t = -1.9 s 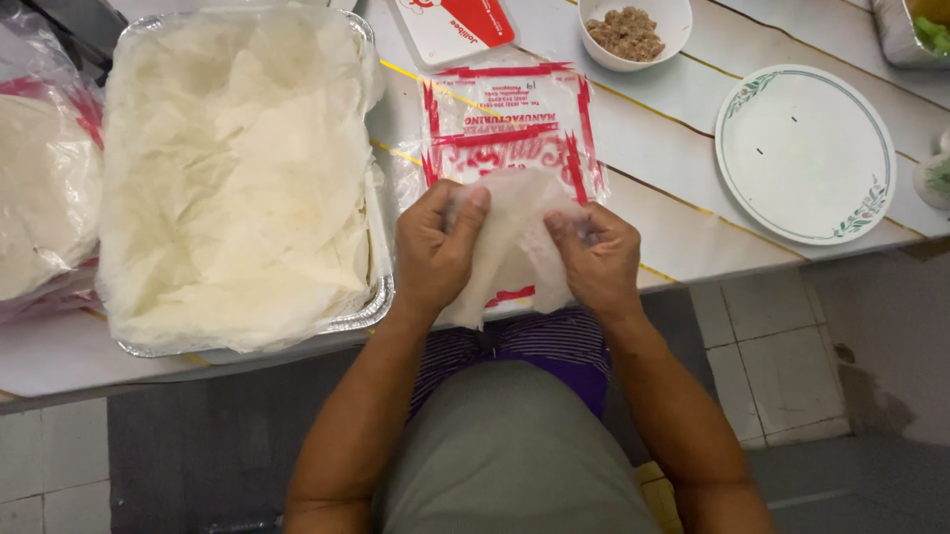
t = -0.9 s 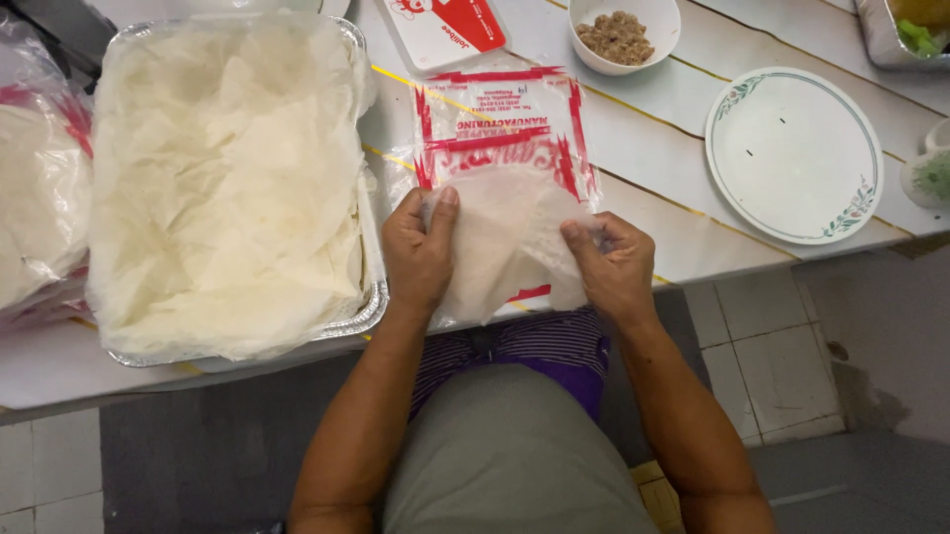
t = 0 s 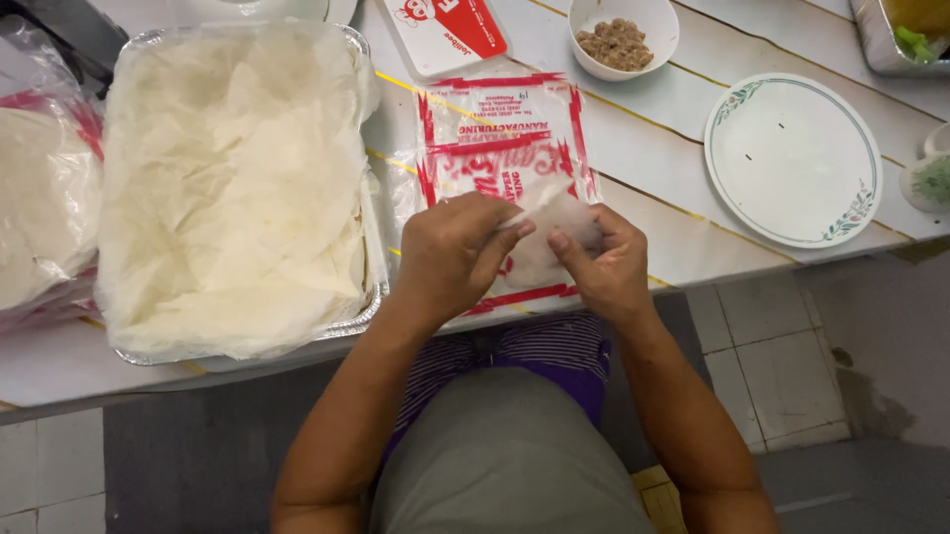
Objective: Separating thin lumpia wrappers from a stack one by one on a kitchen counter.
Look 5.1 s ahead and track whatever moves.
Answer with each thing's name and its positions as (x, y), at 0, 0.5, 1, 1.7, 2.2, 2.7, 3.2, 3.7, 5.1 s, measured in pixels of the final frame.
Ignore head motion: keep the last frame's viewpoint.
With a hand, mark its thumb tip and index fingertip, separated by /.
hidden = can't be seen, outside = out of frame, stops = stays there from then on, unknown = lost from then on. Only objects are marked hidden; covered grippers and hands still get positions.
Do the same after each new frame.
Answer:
thin stack of lumpia wrappers: (527, 242) (497, 256) (494, 254) (489, 253) (488, 251) (487, 250) (486, 247) (480, 239) (606, 304)
single thin lumpia wrapper: hidden (549, 283) (552, 281) (553, 277) (558, 278) (560, 278) (564, 274) (571, 271) (611, 215)
left hand: (527, 224)/(524, 219) (497, 206)/(496, 217) (485, 194)/(485, 217) (478, 191)/(476, 212) (471, 188)/(471, 213) (464, 184)/(467, 210) (460, 184)/(461, 209) (446, 179)/(450, 203) (575, 258)/(587, 237)
right hand: (539, 229)/(553, 229) (547, 222)/(549, 234) (554, 225)/(555, 234) (560, 223)/(560, 235) (568, 227)/(568, 239) (573, 227)/(574, 241) (584, 226)/(583, 240) (602, 221)/(602, 235) (606, 170)/(617, 167)

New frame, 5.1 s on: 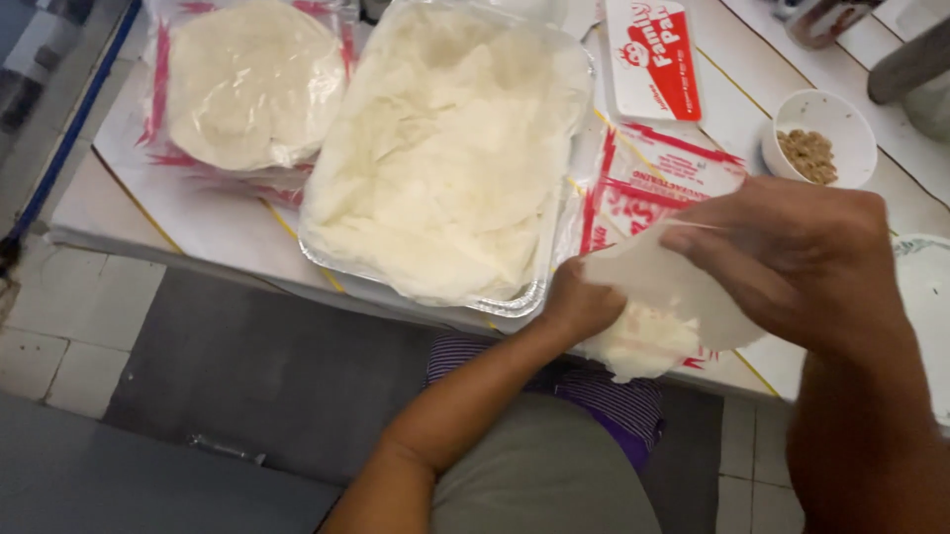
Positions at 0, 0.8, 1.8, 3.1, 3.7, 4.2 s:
thin stack of lumpia wrappers: (641, 338) (640, 357) (565, 272) (525, 285) (526, 280) (530, 277)
single thin lumpia wrapper: (680, 279) (539, 188) (390, 207) hidden hidden hidden
left hand: (612, 291)/(623, 270) (638, 296)/(634, 306) (535, 245)/(543, 245) (487, 296)/(487, 276) (480, 296)/(485, 282) (502, 311)/(492, 295)
right hand: (672, 231)/(683, 229) (528, 170)/(524, 161) (598, 290)/(614, 257) (496, 333)/(512, 304) (503, 326)/(507, 308) (499, 322)/(506, 298)

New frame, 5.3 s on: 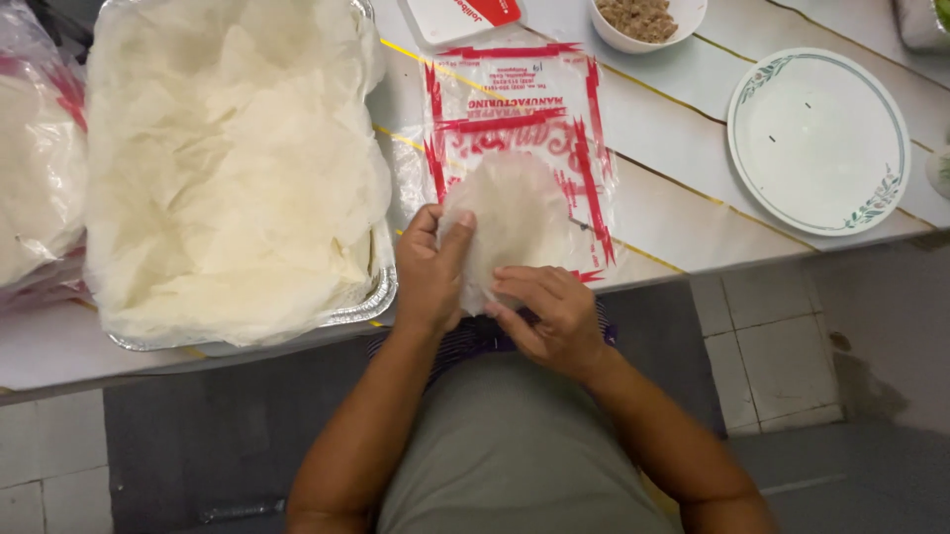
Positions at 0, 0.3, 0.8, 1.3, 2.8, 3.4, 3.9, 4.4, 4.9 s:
thin stack of lumpia wrappers: (508, 225) (506, 210) (504, 240) (496, 225) (515, 240) (521, 243) (521, 235) (511, 239) (511, 237)
left hand: (468, 214)/(467, 216) (458, 207)/(457, 210) (467, 218)/(464, 222) (470, 229)/(426, 197) (532, 300)/(523, 265) (519, 265)/(515, 267) (548, 266)/(545, 262) (543, 263)/(539, 253) (541, 304)/(518, 275)
right hand: (487, 303)/(493, 289) (491, 310)/(508, 280) (476, 306)/(503, 260) (552, 302)/(561, 299) (539, 282)/(551, 256) (554, 274)/(557, 271) (563, 264)/(571, 253) (562, 258)/(568, 240) (567, 242)/(577, 226)

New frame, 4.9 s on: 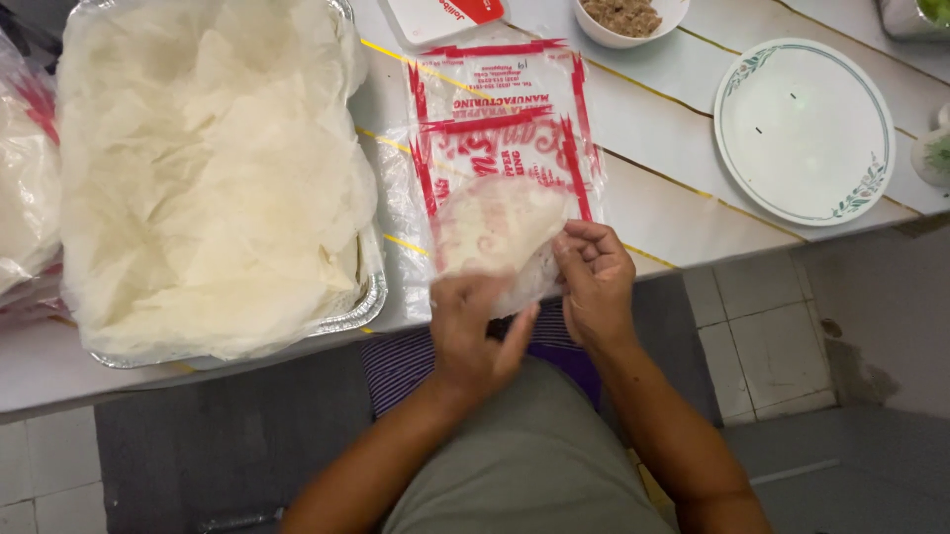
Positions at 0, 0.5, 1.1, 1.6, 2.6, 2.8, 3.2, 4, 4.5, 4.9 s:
thin stack of lumpia wrappers: (502, 237) (504, 246) (506, 242) (515, 235) (525, 230) (526, 234) (522, 243) (517, 244) stops
left hand: (533, 306)/(510, 277) (535, 297)/(534, 297) (532, 289)/(509, 313) (504, 248)/(495, 251) (511, 243)/(506, 211) (516, 252)/(513, 223) (501, 243)/(504, 237) (494, 237)/(498, 230) (501, 234)/(499, 217) (496, 237)/(498, 215)
right hand: (559, 241)/(568, 224) (556, 269)/(589, 236) (542, 283)/(550, 265) (539, 266)/(549, 273) (533, 249)/(559, 216) (529, 248)/(554, 208) (518, 270)/(549, 229) (520, 272)/(546, 230) (540, 243)/(526, 232) (508, 265)/(506, 270)

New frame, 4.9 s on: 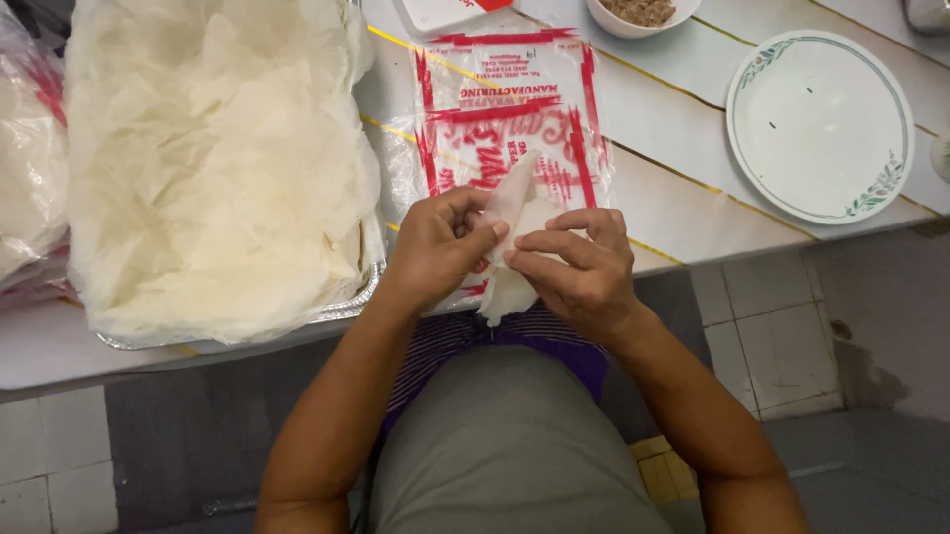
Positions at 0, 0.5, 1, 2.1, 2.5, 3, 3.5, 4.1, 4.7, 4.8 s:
thin stack of lumpia wrappers: (517, 234) (524, 249) (512, 262) (528, 238) (526, 232) (539, 248) stops
left hand: (501, 227)/(504, 205) (494, 239)/(521, 202) (442, 196)/(421, 161) (522, 222)/(513, 218) (537, 221)/(531, 216) (543, 215)/(540, 200) (544, 220)/(543, 212) (545, 225)/(534, 209) (550, 220)/(549, 219) (548, 220)/(548, 219)
right hand: (512, 255)/(510, 260) (530, 239)/(523, 246) (551, 220)/(546, 212) (538, 252)/(573, 210) (540, 218)/(548, 213) (554, 213)/(548, 205) (560, 223)/(550, 218) (555, 219)/(546, 220) (564, 212)/(556, 217) (563, 216)/(554, 220)

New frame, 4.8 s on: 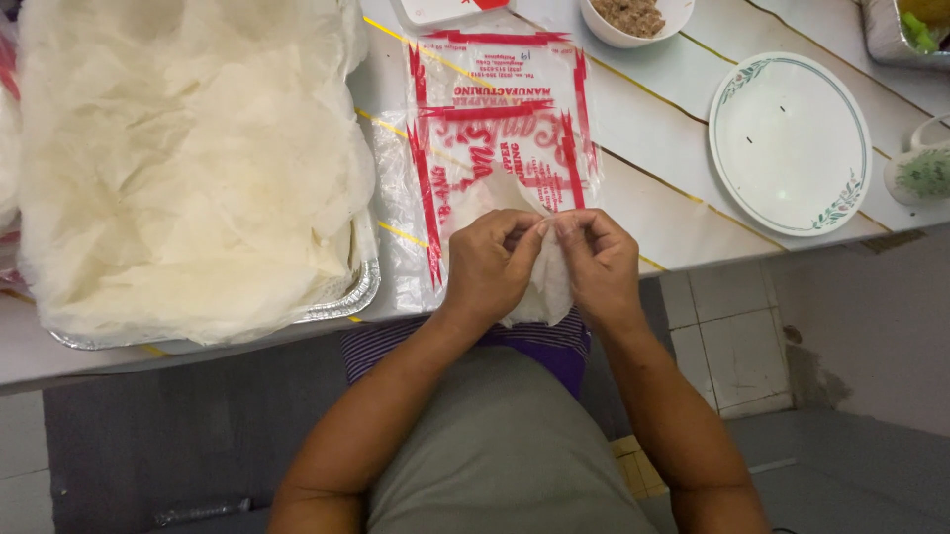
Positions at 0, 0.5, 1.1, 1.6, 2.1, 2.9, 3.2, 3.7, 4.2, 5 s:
thin stack of lumpia wrappers: (534, 252) (532, 249) (530, 247) (515, 244) (515, 249) (508, 252) (527, 232) (523, 232) (526, 236) (528, 242)
left hand: (545, 224)/(544, 223) (542, 223)/(539, 226) (542, 225)/(539, 224) (556, 230)/(554, 223) (560, 226)/(555, 220) (569, 250)/(565, 221) (583, 303)/(573, 254) (586, 271)/(565, 230) (561, 242)/(551, 241) (550, 237)/(549, 236)
right hand: (559, 220)/(550, 224) (557, 218)/(550, 218) (547, 220)/(541, 211) (570, 220)/(560, 221) (570, 229)/(562, 223) (580, 226)/(571, 224) (601, 226)/(594, 229) (591, 232)/(589, 234) (569, 242)/(581, 228) (567, 239)/(579, 227)

